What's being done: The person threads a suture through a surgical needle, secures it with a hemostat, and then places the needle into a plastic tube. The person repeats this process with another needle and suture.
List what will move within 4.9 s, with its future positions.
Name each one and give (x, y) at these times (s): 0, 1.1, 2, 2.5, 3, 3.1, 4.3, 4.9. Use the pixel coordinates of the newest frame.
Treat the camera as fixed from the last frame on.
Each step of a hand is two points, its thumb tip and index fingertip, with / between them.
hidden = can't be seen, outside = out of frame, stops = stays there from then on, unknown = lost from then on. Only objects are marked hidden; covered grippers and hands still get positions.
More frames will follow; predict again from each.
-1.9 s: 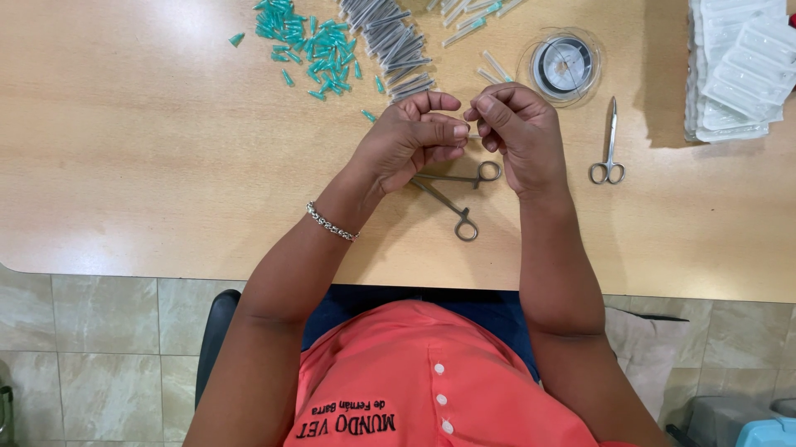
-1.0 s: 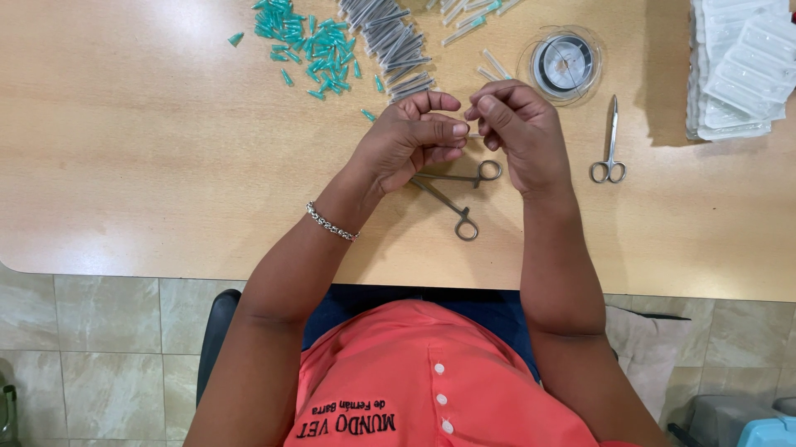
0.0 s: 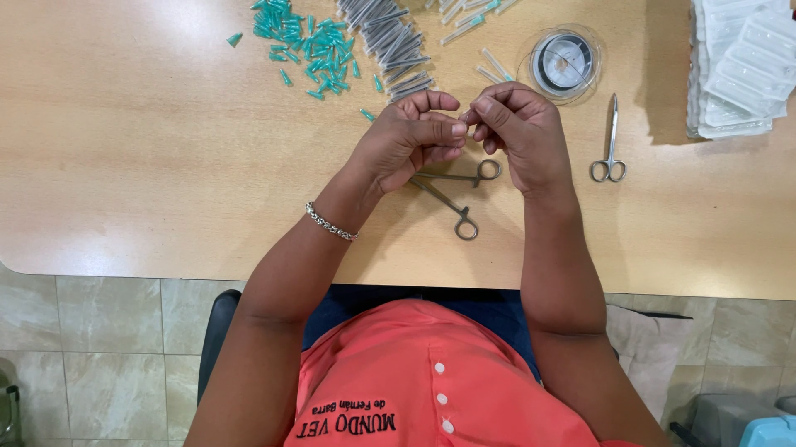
curved steel hemostat: (442, 187) (442, 187) (452, 187) (478, 178) (480, 188) (480, 188) (478, 187) (477, 195)
suture needle with black thread: (466, 120) (456, 94) (428, 65) (447, 94) (483, 137) (483, 136) (478, 146) (469, 120)
left hand: (461, 131)/(452, 105) (446, 113)/(438, 93) (423, 85)/(409, 62) (445, 108)/(431, 80) (473, 153)/(466, 116) (474, 153)/(467, 118) (467, 155)/(471, 146) (458, 126)/(464, 124)
right hand: (479, 102)/(479, 108) (466, 161)/(473, 134) (500, 227)/(505, 207) (449, 236)/(445, 237) (533, 256)/(446, 238) (533, 259)/(447, 240) (467, 241)/(461, 257) (514, 262)/(444, 252)

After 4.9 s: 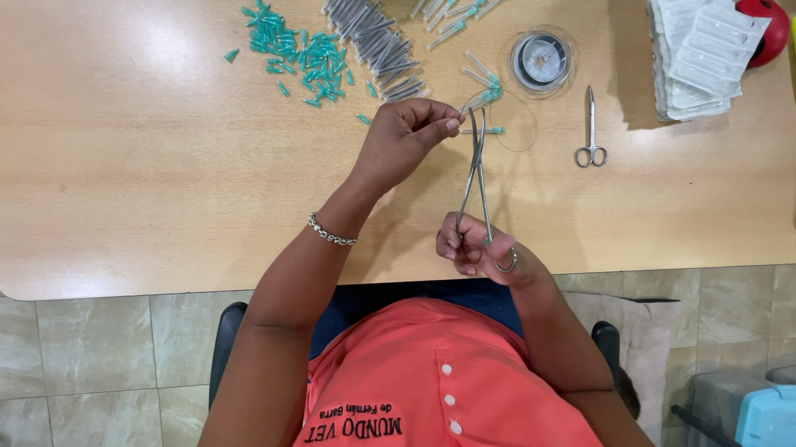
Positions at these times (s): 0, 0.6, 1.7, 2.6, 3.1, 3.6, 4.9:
curved steel hemostat: (478, 185) (479, 175) (473, 177) (473, 175) (472, 176) (469, 203) (452, 182)
suture needle with black thread: (465, 114) (478, 135) (471, 137) (471, 134) (469, 135) (432, 86) (446, 105)
left hand: (456, 121)/(460, 119) (467, 142)/(472, 136) (458, 148)/(465, 137) (455, 147)/(465, 134) (455, 149)/(465, 136) (427, 96)/(428, 97) (432, 124)/(437, 117)
right hand: (521, 243)/(450, 244) (534, 229)/(453, 238) (513, 228)/(458, 243) (507, 224)/(462, 243) (494, 225)/(469, 242) (462, 263)/(497, 243) (447, 90)/(452, 96)

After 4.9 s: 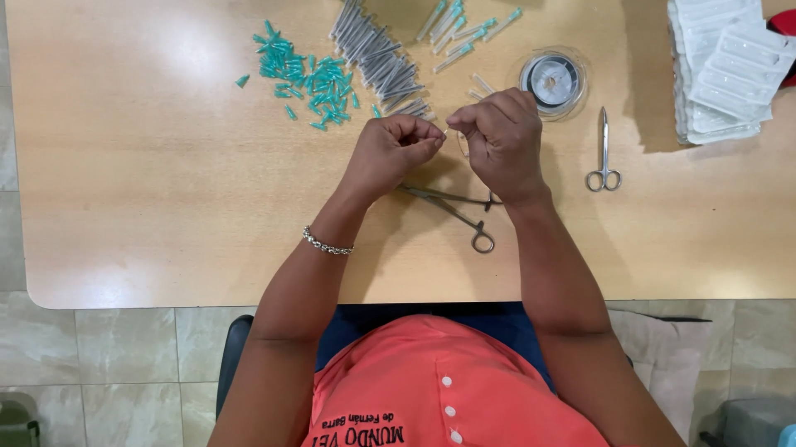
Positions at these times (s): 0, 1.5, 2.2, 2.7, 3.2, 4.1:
left hand: (435, 147)/(440, 140) (433, 144)/(442, 124) (427, 127)/(429, 103) (422, 119)/(425, 94) (430, 132)/(436, 108) (447, 153)/(450, 131)
right hand: (448, 116)/(453, 122) (451, 131)/(457, 132) (440, 142)/(443, 147) (445, 135)/(447, 143) (449, 130)/(452, 129) (476, 114)/(475, 120)

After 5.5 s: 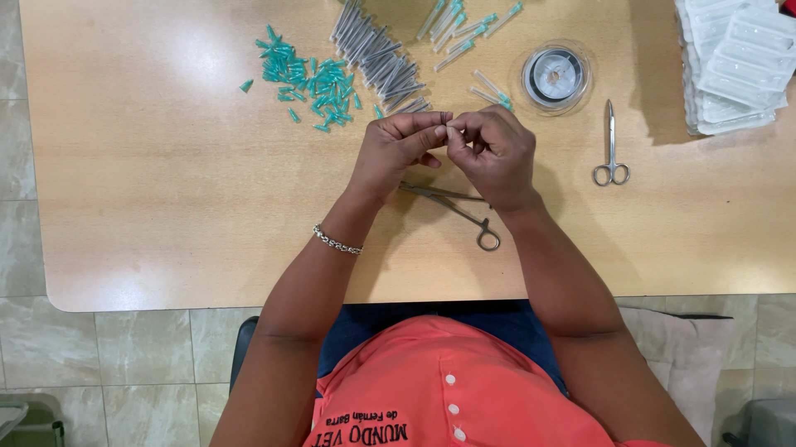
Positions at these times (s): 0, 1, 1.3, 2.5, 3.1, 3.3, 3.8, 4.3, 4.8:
suture needle with black thread: (445, 122) (443, 144) (440, 151) (447, 144) (444, 139) (435, 136) (453, 133) (450, 119) (461, 118)
left hand: (444, 131)/(448, 116) (444, 161)/(433, 119) (439, 163)/(438, 116) (443, 145)/(437, 114) (432, 140)/(429, 109) (432, 139)/(426, 107) (451, 132)/(442, 95) (445, 124)/(440, 92) (449, 118)/(435, 91)
right hand: (453, 123)/(455, 129) (445, 157)/(433, 132) (442, 149)/(442, 148) (430, 158)/(432, 123) (438, 145)/(434, 124) (436, 139)/(433, 130) (445, 150)/(444, 103) (454, 126)/(451, 112) (467, 111)/(466, 111)

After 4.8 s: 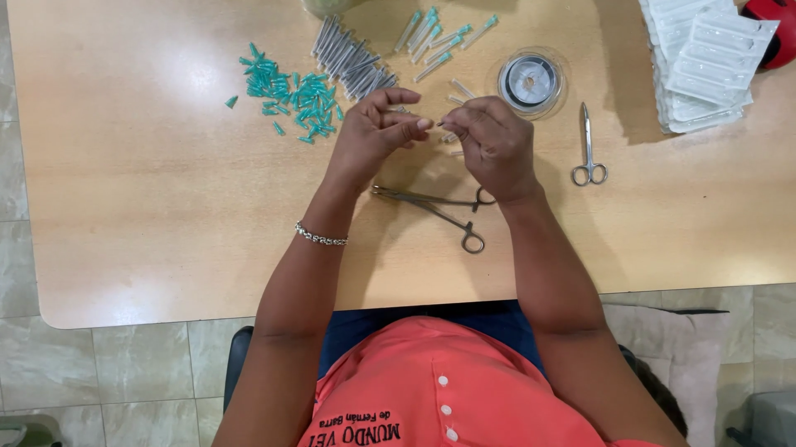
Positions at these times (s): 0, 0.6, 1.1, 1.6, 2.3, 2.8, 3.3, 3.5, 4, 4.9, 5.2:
clear plastic tube: hidden (403, 123) (431, 129) (433, 130) (432, 129) (431, 130) (433, 129) (432, 129) (433, 129) (429, 128) (427, 126)
left hand: (428, 126)/(414, 100) (408, 135)/(410, 116) (425, 134)/(431, 123) (426, 135)/(434, 125) (424, 134)/(432, 122) (421, 135)/(431, 123) (423, 134)/(432, 123) (424, 134)/(434, 124) (425, 132)/(434, 127) (426, 133)/(432, 132) (419, 127)/(436, 114)
right hand: (444, 118)/(443, 119) (453, 113)/(453, 114) (448, 116)/(450, 119) (446, 118)/(447, 121) (449, 118)/(451, 121) (446, 120)/(447, 124) (445, 119)/(446, 124) (444, 118)/(446, 123) (441, 124)/(440, 122) (449, 124)/(451, 101) (450, 119)/(452, 104)

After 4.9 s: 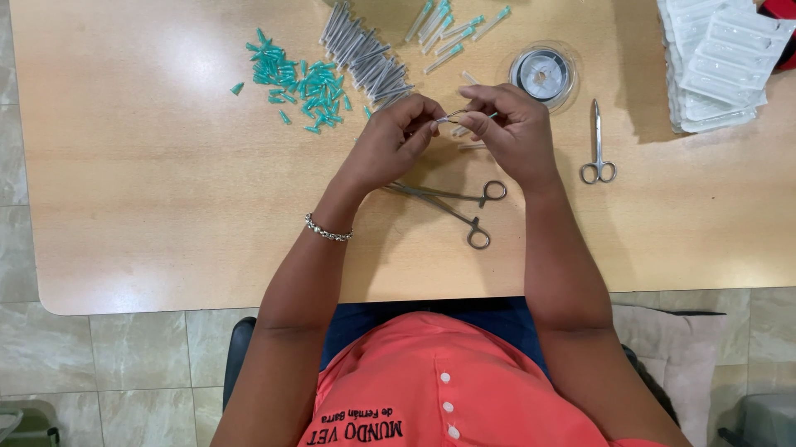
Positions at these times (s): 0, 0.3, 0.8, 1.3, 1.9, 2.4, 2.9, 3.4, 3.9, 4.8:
suture needle with black thread: (453, 117) (450, 114) (448, 121) (446, 121) (447, 123) (448, 121) (447, 119) (443, 116) (473, 94) hidden
clear plastic tube: (439, 120) (437, 117) (440, 120) (438, 123) (441, 124) (443, 123) (444, 121) (443, 116) (470, 92) (510, 87)
capped needle with green hub: (475, 147) (475, 147) (475, 147) (475, 147) (475, 147) (475, 147) (475, 147) (475, 147) (475, 147) (499, 138)
left hand: (436, 125)/(442, 124) (428, 119)/(447, 106) (442, 117)/(446, 114) (438, 119)/(440, 125) (444, 123)/(445, 125) (445, 119)/(447, 123) (439, 116)/(451, 118) (435, 116)/(448, 119) (388, 82)/(384, 78) (471, 141)/(474, 141)
right hand: (459, 117)/(462, 93) (460, 112)/(462, 96) (453, 115)/(453, 107) (445, 128)/(451, 109) (446, 126)/(452, 113) (447, 122)/(454, 114) (445, 120)/(450, 113) (446, 115)/(450, 110) (479, 95)/(480, 92) (510, 89)/(509, 86)

